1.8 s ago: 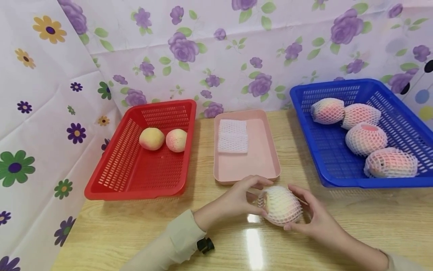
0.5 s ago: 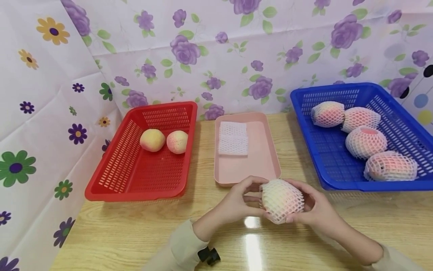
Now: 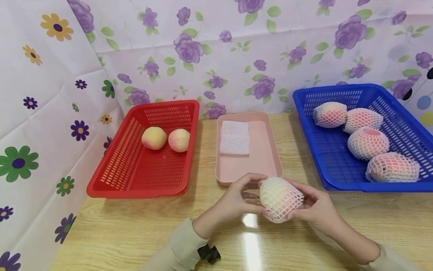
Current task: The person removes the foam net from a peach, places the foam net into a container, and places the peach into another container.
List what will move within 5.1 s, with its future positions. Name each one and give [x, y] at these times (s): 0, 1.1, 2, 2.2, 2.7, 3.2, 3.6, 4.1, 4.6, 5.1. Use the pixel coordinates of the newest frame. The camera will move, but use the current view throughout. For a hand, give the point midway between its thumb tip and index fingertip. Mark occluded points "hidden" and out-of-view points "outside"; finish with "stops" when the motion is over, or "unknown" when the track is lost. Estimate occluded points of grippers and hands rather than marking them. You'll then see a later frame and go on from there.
yellow-pink peach: [279, 199] [270, 190] [258, 192] [256, 192] [243, 192] [220, 178] [190, 163] [158, 148] [145, 143] [142, 149]
white foam net: [282, 199] [284, 194] [277, 195] [278, 194] [277, 190] [273, 172] [267, 157] [248, 142] [241, 137] [234, 154]
left hand: [263, 192] [258, 186] [251, 188] [248, 189] [237, 187] [212, 176] [184, 160] [153, 146] [140, 140] [139, 146]
right hand: [281, 196] [286, 196] [282, 195] [283, 196] [286, 189] [281, 171] [275, 155] [258, 141] [249, 137] [241, 151]

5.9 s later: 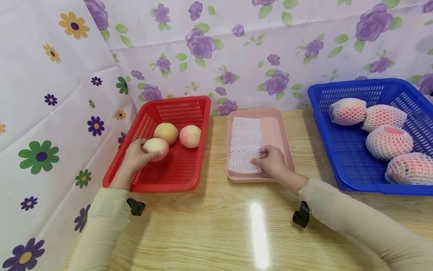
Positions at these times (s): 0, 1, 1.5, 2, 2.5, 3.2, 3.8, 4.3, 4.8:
left hand: [154, 147] [159, 151] [157, 150] [155, 143] [167, 135] [191, 126] [233, 128] [260, 133] [284, 143]
right hand: [252, 157] [253, 157] [257, 154] [260, 147] [267, 133] [289, 106] [321, 80] [340, 75] [349, 81]

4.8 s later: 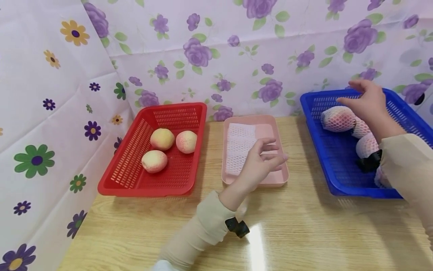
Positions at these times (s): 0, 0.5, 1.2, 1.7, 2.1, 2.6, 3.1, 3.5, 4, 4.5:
yellow-pink peach: [338, 118] [338, 118] [337, 118] [338, 121] [336, 123] [335, 126] stops
white foam net: [338, 118] [338, 118] [336, 118] [337, 121] [336, 123] [335, 125] stops
left hand: [277, 147] [301, 155] [323, 168] stops
right hand: [338, 90] [338, 99] [338, 111] [338, 114] [334, 119] [331, 122] [327, 123] [324, 125] [324, 124] [327, 122]

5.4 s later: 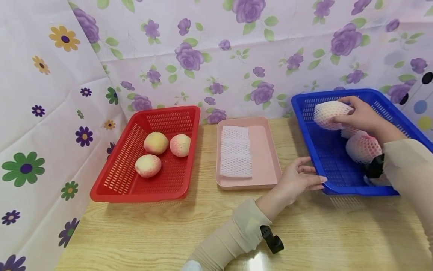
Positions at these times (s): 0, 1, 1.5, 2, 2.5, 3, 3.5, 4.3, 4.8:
yellow-pink peach: [333, 115] [344, 112] [345, 118] [347, 127] [347, 138] [340, 152] [327, 163] [299, 177] [284, 200]
white foam net: [334, 114] [346, 111] [348, 119] [349, 127] [350, 138] [342, 151] [329, 162] [300, 176] [285, 199]
left hand: [315, 168] [315, 167] [315, 167] [315, 168] [311, 158] [317, 149] [309, 158] [284, 174] [271, 194]
right hand: [328, 110] [341, 107] [345, 114] [347, 122] [346, 132] [338, 145] [325, 156] [300, 174] [284, 195]

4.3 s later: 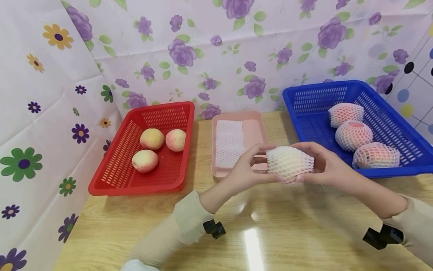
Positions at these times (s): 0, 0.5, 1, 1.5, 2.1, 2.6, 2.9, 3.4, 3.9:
yellow-pink peach: [288, 164] [275, 187] [268, 203] [268, 207] stops
white foam net: [290, 163] [276, 186] [268, 202] [268, 206] stops
left hand: [275, 162] [263, 182] [259, 199] [259, 204] [258, 203] [255, 197] [258, 200] [259, 204] [262, 204]
right hand: [290, 162] [275, 182] [267, 197] [266, 202] [267, 202] [272, 203] stops

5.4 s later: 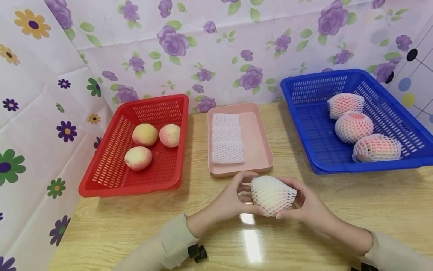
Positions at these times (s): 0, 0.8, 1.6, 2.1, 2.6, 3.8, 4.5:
yellow-pink peach: [271, 196] [269, 193] [265, 189] [262, 188] [258, 186] [216, 168] [172, 146]
white foam net: [273, 196] [274, 193] [274, 189] [274, 188] [274, 186] [270, 145] [263, 109]
left hand: [258, 191] [257, 189] [255, 186] [252, 185] [248, 184] [210, 166] [167, 146]
right hand: [272, 194] [275, 194] [277, 190] [279, 187] [278, 184] [278, 140] [268, 104]

